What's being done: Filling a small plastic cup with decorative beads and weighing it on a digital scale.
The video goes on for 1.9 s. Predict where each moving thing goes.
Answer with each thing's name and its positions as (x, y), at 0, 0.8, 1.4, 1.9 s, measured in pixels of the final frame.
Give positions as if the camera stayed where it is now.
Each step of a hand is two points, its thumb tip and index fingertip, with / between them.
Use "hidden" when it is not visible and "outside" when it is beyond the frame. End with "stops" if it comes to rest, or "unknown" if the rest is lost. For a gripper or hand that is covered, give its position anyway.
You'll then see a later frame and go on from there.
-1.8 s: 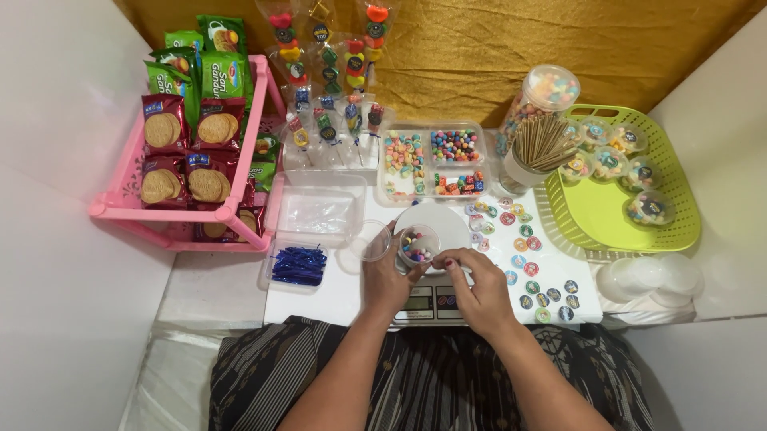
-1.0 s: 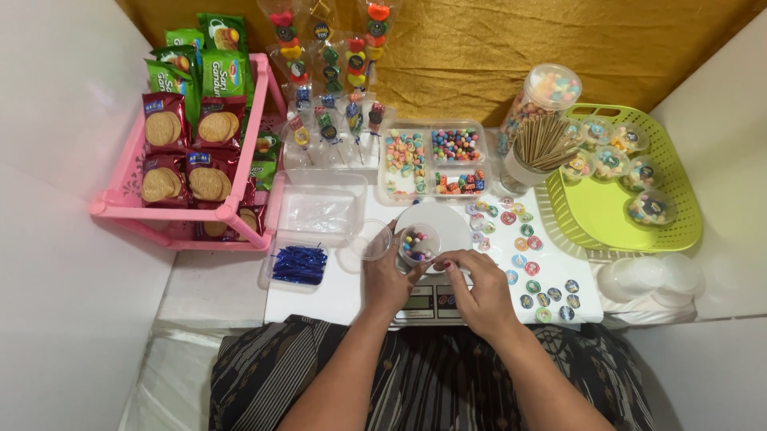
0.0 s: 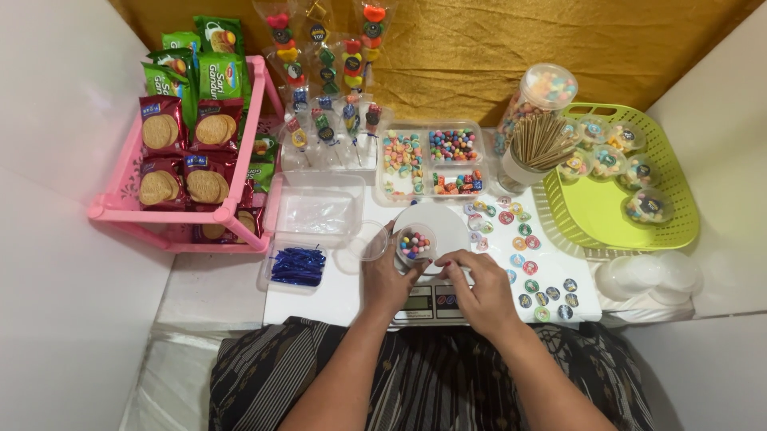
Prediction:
small metal spoon: (434, 260) (468, 217) (457, 142) (463, 141)
right hand: (452, 258)/(438, 265) (507, 222)/(474, 221) (466, 149)/(463, 143) (475, 144)/(465, 141)

